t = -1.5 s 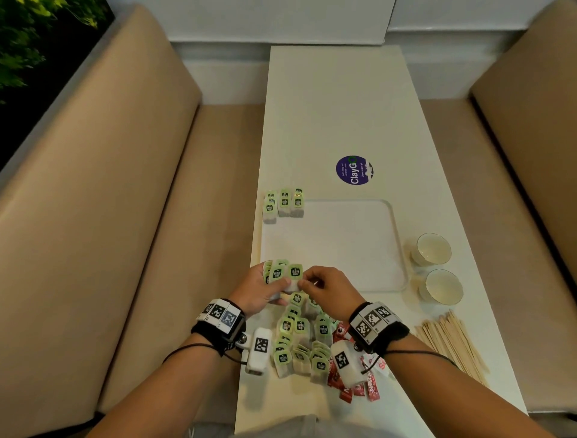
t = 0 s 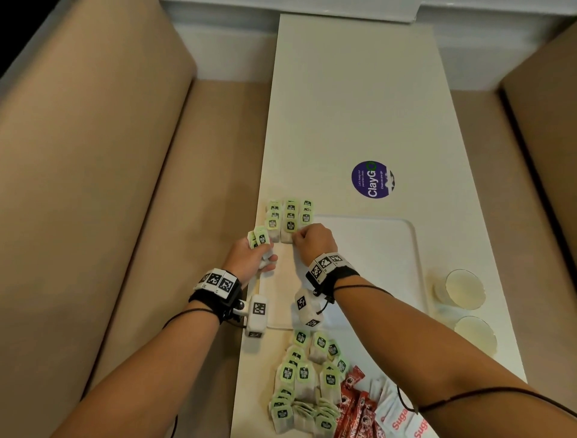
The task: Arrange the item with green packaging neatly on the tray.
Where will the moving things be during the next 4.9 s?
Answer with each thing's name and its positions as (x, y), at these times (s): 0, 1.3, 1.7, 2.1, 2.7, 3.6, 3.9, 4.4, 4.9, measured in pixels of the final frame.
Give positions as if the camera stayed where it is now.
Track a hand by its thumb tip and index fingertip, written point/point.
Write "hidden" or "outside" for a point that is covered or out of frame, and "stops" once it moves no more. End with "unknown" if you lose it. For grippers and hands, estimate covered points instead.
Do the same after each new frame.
bunch of green tea bags: (259, 239) (266, 229) (275, 227) (272, 231) (258, 249) (246, 250) (247, 248) (253, 243) (249, 237)
green tea bag: hidden hidden hidden (279, 230) (280, 245) (270, 236) stops
green tea bag: hidden hidden hidden hidden hidden hidden hidden (270, 241) (291, 239)
left hand: (270, 247)/(274, 243) (277, 233)/(279, 235) (285, 232)/(288, 232) (283, 239)/(287, 234) (274, 249)/(278, 246) (250, 254)/(258, 251) (254, 249)/(259, 249) (266, 243)/(268, 242) (266, 245)/(261, 242)
right hand: (295, 234)/(296, 245) (315, 233)/(313, 239) (311, 233)/(312, 236) (308, 232)/(310, 237) (282, 248)/(285, 251) (270, 245)/(276, 254) (273, 237)/(281, 254) (274, 250)/(278, 257) (295, 248)/(292, 249)

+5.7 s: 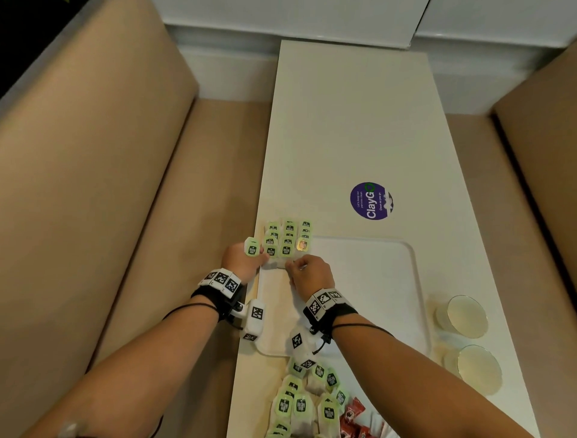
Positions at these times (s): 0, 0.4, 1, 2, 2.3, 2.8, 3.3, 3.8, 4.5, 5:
bunch of green tea bags: (252, 248) (256, 251) (262, 267) (272, 266) stops
green tea bag: hidden hidden (278, 266) (304, 256) stops
left hand: (266, 257)/(263, 258) (262, 270)/(267, 252) (273, 280)/(276, 266) (274, 268)/(284, 265) (276, 265)/(287, 261) (273, 269)/(282, 266) (242, 288)/(246, 284) (237, 316)/(242, 314) (280, 374)/(279, 363) (296, 381)/(294, 366)
right hand: (288, 261)/(292, 271) (281, 258)/(286, 264) (282, 264)/(286, 270) (305, 264)/(309, 270) (305, 261)/(314, 261) (279, 276)/(280, 284) (279, 272)/(276, 280) (268, 272)/(281, 274) (327, 371)/(331, 372) (315, 392)/(315, 376)

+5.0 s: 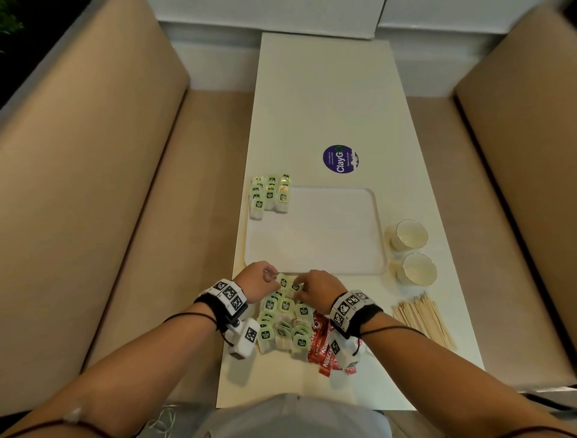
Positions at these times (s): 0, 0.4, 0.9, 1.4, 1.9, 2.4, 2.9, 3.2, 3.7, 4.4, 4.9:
bunch of green tea bags: (285, 284) (281, 298) (275, 285) (279, 260) (270, 248) (261, 242) (249, 219) (245, 200) (248, 197) (237, 196) (248, 202)
green tea bag: hidden hidden hidden hidden (285, 250) (277, 245) (277, 222) (279, 208) (275, 207) (268, 203) (268, 201)
left hand: (279, 284)/(277, 275) (273, 308)/(275, 305) (275, 288)/(269, 288) (284, 261)/(286, 256) (276, 260)/(282, 254) (276, 247)/(273, 243) (257, 220)/(258, 225) (257, 205)/(253, 209) (268, 209)/(258, 202) (250, 196)/(249, 204) (237, 175)/(256, 198)
right hand: (293, 292)/(295, 285) (289, 294)/(289, 289) (285, 288)/(285, 277) (284, 269)/(285, 259) (287, 250)/(289, 253) (280, 253)/(282, 259) (280, 230)/(284, 238) (279, 215)/(282, 221) (280, 213)/(280, 216) (272, 211)/(273, 222) (253, 199)/(257, 206)

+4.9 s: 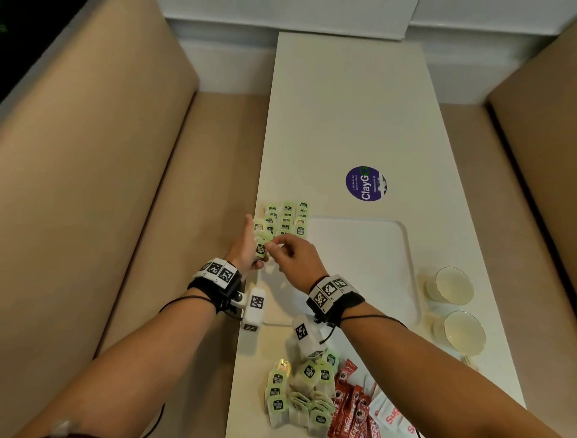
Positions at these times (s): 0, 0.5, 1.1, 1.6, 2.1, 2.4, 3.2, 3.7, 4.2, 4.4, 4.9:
bunch of green tea bags: (261, 239) (265, 236) (262, 245) (257, 238) (263, 227) (265, 235) (241, 244) (251, 245) (258, 248) (260, 245) (251, 245)
green tea bag: hidden hidden (290, 256) (304, 249) (301, 241) stops
green tea bag: hidden hidden hidden hidden hidden (282, 245) (272, 256) (268, 244) stops
green tea bag: hidden hidden hidden hidden hidden hidden hidden hidden (270, 237) (273, 235) (284, 259)
left hand: (249, 212)/(269, 234) (278, 244)/(280, 239) (275, 255)/(278, 247) (263, 249)/(266, 244) (271, 238)/(273, 230) (282, 254)/(279, 237) (243, 260)/(248, 253) (248, 264)/(257, 257) (265, 251)/(267, 252) (268, 246)/(269, 252) (257, 250)/(261, 252)
right hand: (267, 242)/(271, 248) (284, 245)/(286, 247) (289, 262)/(295, 274) (306, 258)/(312, 265) (304, 245)/(314, 240) (282, 243)/(284, 241) (276, 261)/(278, 266) (272, 244)/(279, 243) (271, 236)/(275, 246) (273, 239)/(273, 243) (287, 261)/(290, 266)

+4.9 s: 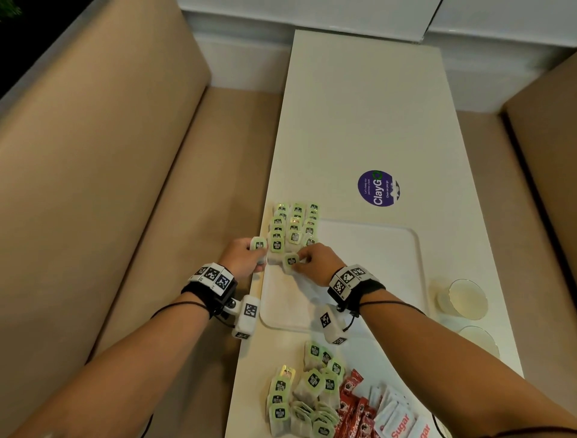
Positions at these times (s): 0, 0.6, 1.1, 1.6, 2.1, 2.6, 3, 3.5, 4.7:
bunch of green tea bags: (259, 245) (267, 244) (299, 241) (311, 252) stops
green tea bag: (291, 262) (292, 249) stops
bunch of green tea bags: hidden hidden hidden hidden hidden hidden hidden (316, 354) (318, 366)
left hand: (265, 251)/(269, 253) (268, 247)/(274, 247) (277, 247)/(271, 243) (269, 244)/(268, 245) (267, 240)/(266, 235) (274, 235)/(269, 218) (273, 236)/(269, 218) (271, 243)/(271, 234) (317, 390)/(316, 350)
right hand: (295, 264)/(298, 269) (295, 247)/(303, 240) (306, 247)/(307, 253) (317, 258)/(317, 264) (317, 247)/(324, 237) (323, 238)/(316, 225) (318, 232)/(311, 225) (324, 245)/(329, 229) (326, 388)/(334, 362)

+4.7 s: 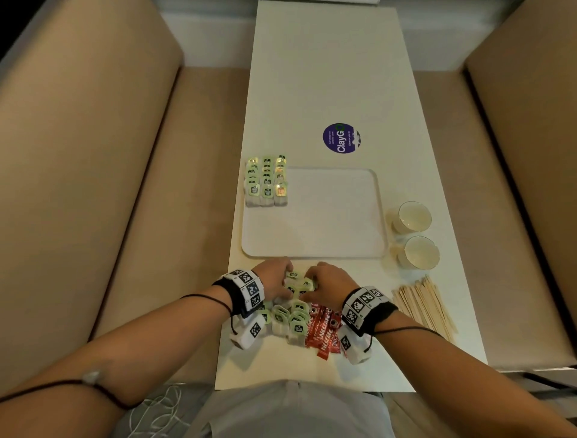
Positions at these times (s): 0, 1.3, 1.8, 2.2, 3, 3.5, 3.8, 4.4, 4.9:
bunch of green tea bags: (294, 283) (269, 233) (251, 230) (236, 224) (224, 212) (227, 209) (236, 207) stops
green tea bag: (308, 285) (293, 257) (269, 230) (254, 224) (250, 194) stops
green tea bag: hidden hidden hidden hidden (230, 213) (241, 208) (259, 212) (265, 197) (265, 196)
left hand: (292, 297)/(291, 270) (272, 234)/(277, 232) (268, 238)/(266, 228) (251, 231)/(247, 222) (233, 221)/(237, 217) (245, 214)/(245, 215) (250, 212)/(250, 212) (246, 217)/(251, 210) (252, 215)/(254, 211)
right hand: (299, 295)/(307, 278) (295, 251)/(294, 253) (269, 230)/(265, 225) (257, 232)/(265, 241) (256, 205)/(260, 214) (245, 213)/(250, 226) (262, 217)/(269, 225) (264, 204)/(275, 215) (261, 213)/(260, 217)

